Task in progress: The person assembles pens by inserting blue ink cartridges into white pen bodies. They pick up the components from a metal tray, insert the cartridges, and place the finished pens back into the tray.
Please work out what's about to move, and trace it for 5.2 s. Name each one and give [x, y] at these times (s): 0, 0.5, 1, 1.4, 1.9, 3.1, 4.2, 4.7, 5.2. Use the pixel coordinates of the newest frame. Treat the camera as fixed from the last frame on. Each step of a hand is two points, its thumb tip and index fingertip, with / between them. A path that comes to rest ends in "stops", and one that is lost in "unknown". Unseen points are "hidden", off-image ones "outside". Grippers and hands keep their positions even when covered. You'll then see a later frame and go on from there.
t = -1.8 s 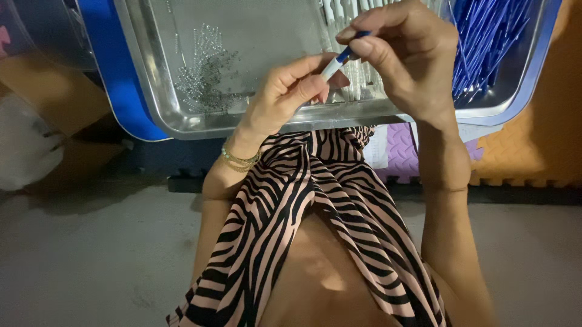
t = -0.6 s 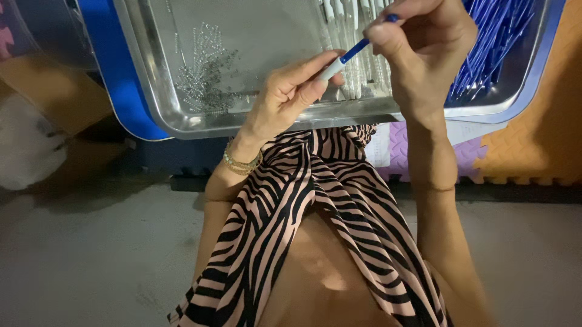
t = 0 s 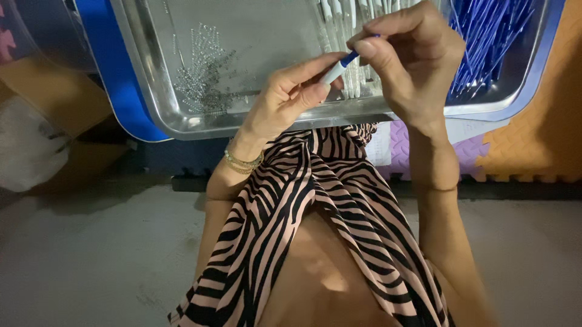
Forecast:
clear pen body with white clip: [326, 80] [328, 78] [318, 88] [321, 86] [320, 87] [324, 77] [319, 78] [317, 75] hidden
blue pen plunger: [358, 51] [348, 53] [346, 52] [346, 40] hidden [352, 31] [343, 32] [341, 28] hidden
left hand: [327, 92]/[338, 57] [330, 91]/[340, 63] [324, 77]/[346, 64] [324, 67]/[347, 46] [328, 71]/[347, 62] [320, 71]/[341, 66] [316, 71]/[333, 68] [313, 70]/[335, 65] [54, 98]/[15, 41]
right hand: [359, 40]/[374, 31] [345, 56]/[356, 53] [353, 48]/[351, 49] [349, 30]/[348, 30] [350, 45]/[345, 41] [358, 28]/[353, 23] [350, 33]/[348, 25] [361, 40]/[350, 19] [469, 27]/[478, 17]

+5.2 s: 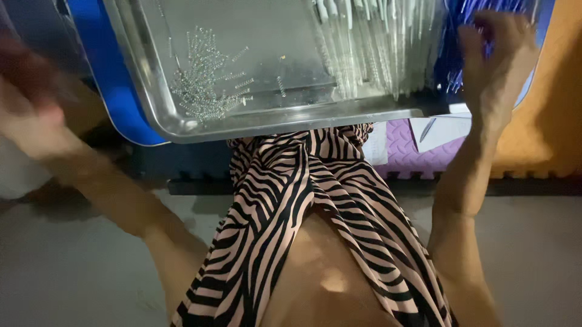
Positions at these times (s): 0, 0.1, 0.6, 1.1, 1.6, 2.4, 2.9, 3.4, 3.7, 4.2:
thin blue ink cartridge: hidden hidden hidden [364, 77] [327, 87] [322, 88] [302, 86] [274, 105] [267, 103] [243, 97]
small metal spring: [281, 86] [281, 86] [281, 86] [280, 74] [279, 59] [279, 65] [280, 56] [272, 62] [268, 64] [254, 60]
left hand: [50, 104]/[9, 47] [1, 49]/[25, 24] [53, 42]/[39, 24] [280, 75]/[282, 80] [274, 48]/[280, 39] [281, 61]/[283, 47] [291, 69]/[290, 54] [275, 69]/[282, 53] [270, 90]/[276, 48] [217, 129]/[267, 43]
right hand: [463, 28]/[473, 19] [457, 45]/[464, 35] [477, 44]/[478, 37] [368, 84]/[372, 77] [334, 94]/[333, 83] [331, 94]/[328, 86] [306, 100]/[311, 90] [318, 59]/[330, 44] [321, 47]/[332, 42] [323, 46]/[329, 43]

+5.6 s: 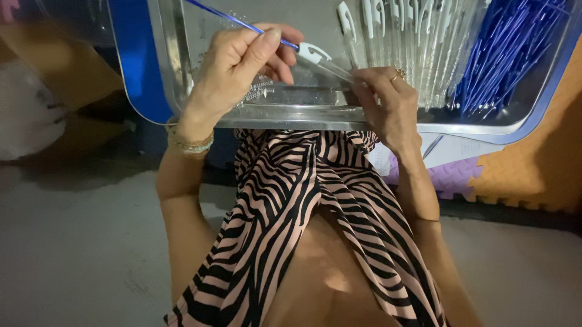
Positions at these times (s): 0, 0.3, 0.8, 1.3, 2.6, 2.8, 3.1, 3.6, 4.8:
thin blue ink cartridge: [255, 29] [265, 25] [324, 73] [331, 69] hidden hidden hidden hidden hidden
clear pen body with white clip: [335, 69] [327, 71] [318, 64] [328, 58] [360, 69] [364, 72] [364, 75] [363, 78] [359, 84]
blue pen plunger: hidden hidden hidden hidden [444, 28] [449, 16] [436, 36] [416, 45] [409, 61]
left hand: [277, 39]/[301, 41] [307, 46]/[319, 17] [313, 56]/[316, 26] [321, 43]/[334, 15] [368, 78]/[380, 53] [367, 84]/[380, 61] [366, 88]/[379, 57] [362, 85]/[383, 55] [365, 94]/[380, 62]
right hand: [355, 84]/[355, 72] [350, 85]/[349, 77] [452, 69]/[467, 60] [488, 39]/[487, 28] [424, 47]/[458, 11] [437, 39]/outside [434, 34]/outside [419, 42]/[441, 21] [407, 55]/[426, 43]

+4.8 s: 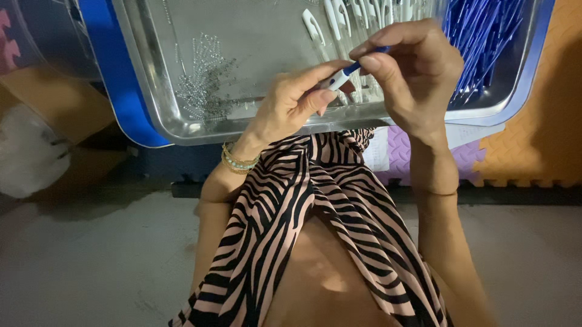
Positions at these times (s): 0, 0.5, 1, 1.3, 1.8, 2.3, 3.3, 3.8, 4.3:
clear pen body with white clip: [328, 87] [326, 87] [327, 81] [330, 80] [333, 83] [336, 79] [332, 68] [335, 78] [321, 90]
blue pen plunger: [366, 60] [364, 60] [358, 57] [358, 59] [364, 61] [371, 61] [350, 44] [353, 60] [354, 57]
left hand: [334, 96]/[345, 63] [329, 94]/[340, 67] [326, 91]/[340, 63] [330, 87]/[348, 65] [334, 91]/[350, 66] [344, 91]/[347, 58] [329, 70]/[344, 51] [333, 80]/[344, 68] [327, 75]/[341, 67]
right hand: [362, 55]/[378, 41] [359, 57]/[370, 44] [371, 58]/[370, 45] [374, 50]/[376, 44] [365, 55]/[380, 51] [356, 65]/[375, 56] [357, 36]/[353, 30] [354, 58]/[364, 54] [357, 58]/[346, 48]

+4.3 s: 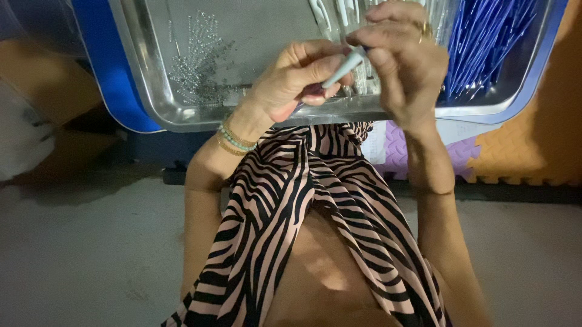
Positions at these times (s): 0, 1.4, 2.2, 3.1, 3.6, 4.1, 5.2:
clear pen body with white clip: [327, 81] [337, 62] hidden hidden hidden hidden hidden
blue pen plunger: [366, 47] [370, 34] hidden hidden hidden hidden hidden
left hand: [335, 66]/[350, 58] [341, 78]/[344, 45] [135, 2]/outside outside [201, 25]/outside [227, 35]/[224, 20] [260, 63]/[257, 52]
right hand: [369, 48]/[357, 37] [382, 44]/[369, 30] [357, 47]/[357, 36] [530, 31]/[521, 3] unknown

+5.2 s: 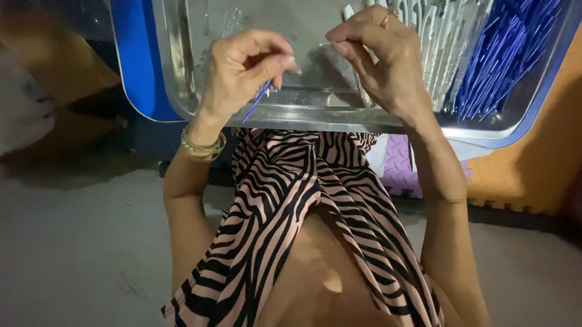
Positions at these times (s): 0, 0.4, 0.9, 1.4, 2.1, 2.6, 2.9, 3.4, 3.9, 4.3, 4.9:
thin blue ink cartridge: [266, 85] [270, 94] [270, 97] [289, 82] [282, 62] [269, 37] [266, 24] [263, 15] [274, 23] [295, 35] [332, 77]
small metal spring: [324, 44] [326, 65] [323, 71] [330, 74] [317, 85] [306, 61] [305, 50] [301, 39] hidden hidden hidden
clear pen body with white clip: hidden hidden hidden hidden hidden hidden [362, 54] [353, 72] [343, 77] [330, 71] [329, 68]
left hand: [289, 59]/[288, 48] [299, 75]/[310, 75] [303, 80]/[315, 79] [301, 71]/[318, 47] [296, 70]/[306, 63] [283, 45]/[292, 38] [281, 33]/[291, 23] [275, 20]/[286, 10] [290, 31]/[299, 20] [318, 48]/[324, 24] [326, 57]/[336, 29]
right hand: [334, 39]/[332, 35] [339, 59]/[335, 53] [336, 66]/[332, 59] [339, 75]/[335, 76] [324, 101]/[333, 72] [350, 66]/[368, 62] [361, 67]/[369, 54] [357, 82]/[362, 66] [349, 86]/[350, 71] [332, 84]/[332, 70] [508, 30]/[489, 27]

